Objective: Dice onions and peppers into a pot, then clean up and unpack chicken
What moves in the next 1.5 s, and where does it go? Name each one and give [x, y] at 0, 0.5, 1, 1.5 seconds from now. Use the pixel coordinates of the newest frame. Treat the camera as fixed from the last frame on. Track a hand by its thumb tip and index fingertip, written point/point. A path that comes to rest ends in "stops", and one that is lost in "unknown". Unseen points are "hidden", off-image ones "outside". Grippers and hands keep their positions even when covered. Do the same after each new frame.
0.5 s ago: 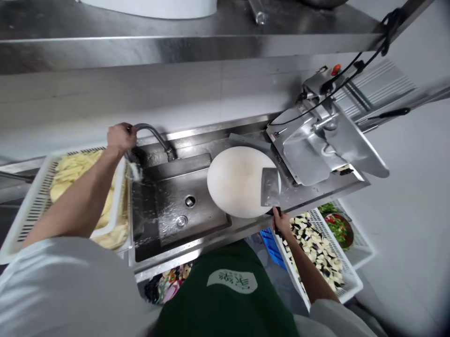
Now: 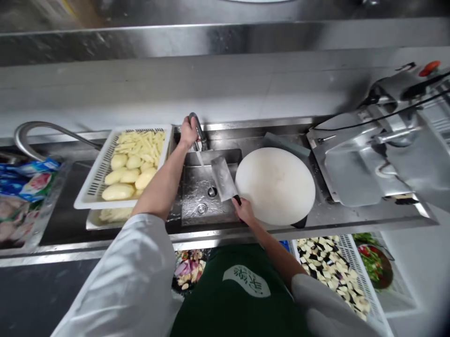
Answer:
black-handled cleaver: [225, 182] [207, 178] [213, 172] [305, 197]
curved steel faucet spout: [195, 120] [195, 118] [193, 118] [186, 112]
left hand: [195, 112]/[196, 118] [194, 112]/[197, 116] [187, 116]/[191, 119] [172, 113]/[170, 113]
right hand: [233, 198]/[235, 206] [219, 193]/[220, 191] [225, 179]/[223, 177] [303, 215]/[304, 221]

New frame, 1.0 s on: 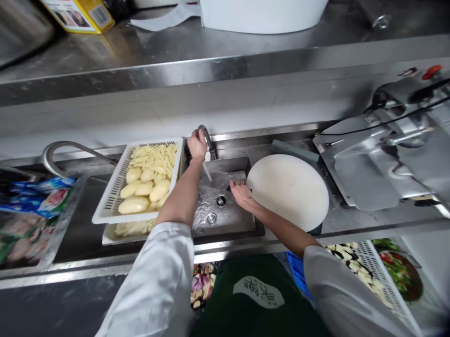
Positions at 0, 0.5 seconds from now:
black-handled cleaver: [224, 182] [320, 201]
left hand: [199, 130]/[201, 132] [183, 128]/[181, 128]
right hand: [237, 188]/[234, 186] [320, 220]/[322, 226]

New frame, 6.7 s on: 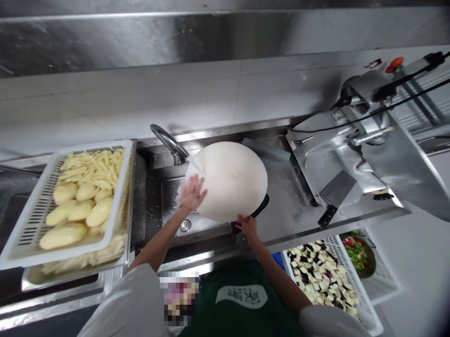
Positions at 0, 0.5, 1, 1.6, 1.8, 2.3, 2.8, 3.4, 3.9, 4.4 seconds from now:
gray and yellow cloth: [259, 207] [261, 206] [259, 208] [245, 221] [244, 222] [252, 214] [252, 214] [252, 214] [248, 219] [278, 222]
gray-green sharpening stone: [266, 150] [266, 150] [266, 150] [266, 150] [266, 150] [266, 150] [271, 151] [282, 151] stops
left hand: [208, 190]/[205, 178] [248, 167]/[240, 156] [241, 219]/[249, 209] [199, 204]/[207, 198] [197, 203]/[205, 196] [201, 205]/[204, 199] [200, 205]/[203, 200] [200, 208]/[206, 201] [210, 209]/[213, 205] [212, 208]/[215, 208]
right hand: [237, 214]/[241, 215] [238, 215]/[239, 214] [240, 220]/[240, 214] [255, 201]/[261, 198] [256, 203]/[256, 204] [278, 164]/[284, 152] [279, 160]/[287, 157] [276, 178]/[279, 172] [263, 201]/[260, 196] [300, 218]/[300, 223]

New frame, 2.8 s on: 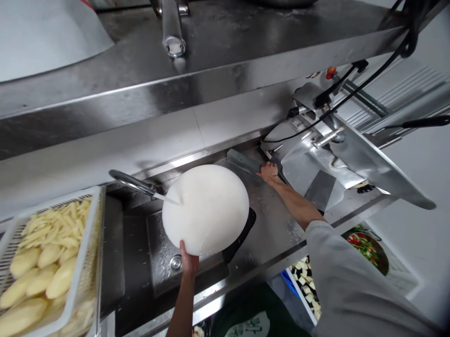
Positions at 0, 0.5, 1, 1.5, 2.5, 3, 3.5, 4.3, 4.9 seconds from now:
round white cutting board: [205, 209] [206, 207] [206, 207] [207, 205] [214, 206] stops
gray and yellow cloth: [240, 236] [240, 236] [235, 243] [263, 243] [204, 224] [173, 214] [152, 225] [149, 220] [153, 219]
gray-green sharpening stone: [247, 165] [259, 163] stops
left hand: [181, 239]/[186, 231] [182, 242]/[189, 232] [191, 242]/[196, 235] [192, 240]/[199, 239] [168, 227]/[177, 227] [153, 215]/[154, 224] [144, 237]/[138, 243] [159, 199]/[158, 196] [156, 223]/[149, 227]
right hand: [257, 172]/[264, 168] [257, 192]/[259, 184] [249, 218]/[246, 212] [286, 231]/[287, 238] unknown

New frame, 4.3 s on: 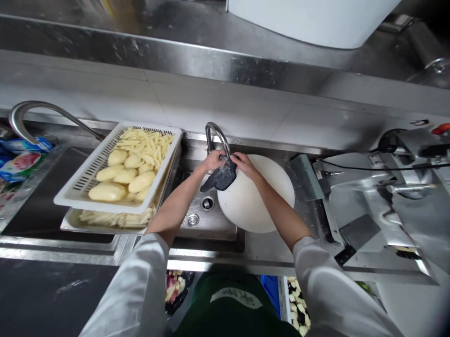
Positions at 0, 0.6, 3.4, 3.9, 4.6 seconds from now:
gray and yellow cloth: [221, 175] [225, 175] [214, 206] [195, 220] [194, 221]
left hand: [226, 163]/[226, 161] [213, 181]/[207, 180] [214, 201]/[213, 205] [194, 220]/[195, 221] [218, 165]/[219, 162]
right hand: [228, 159]/[230, 159] [237, 164]/[236, 162] unknown

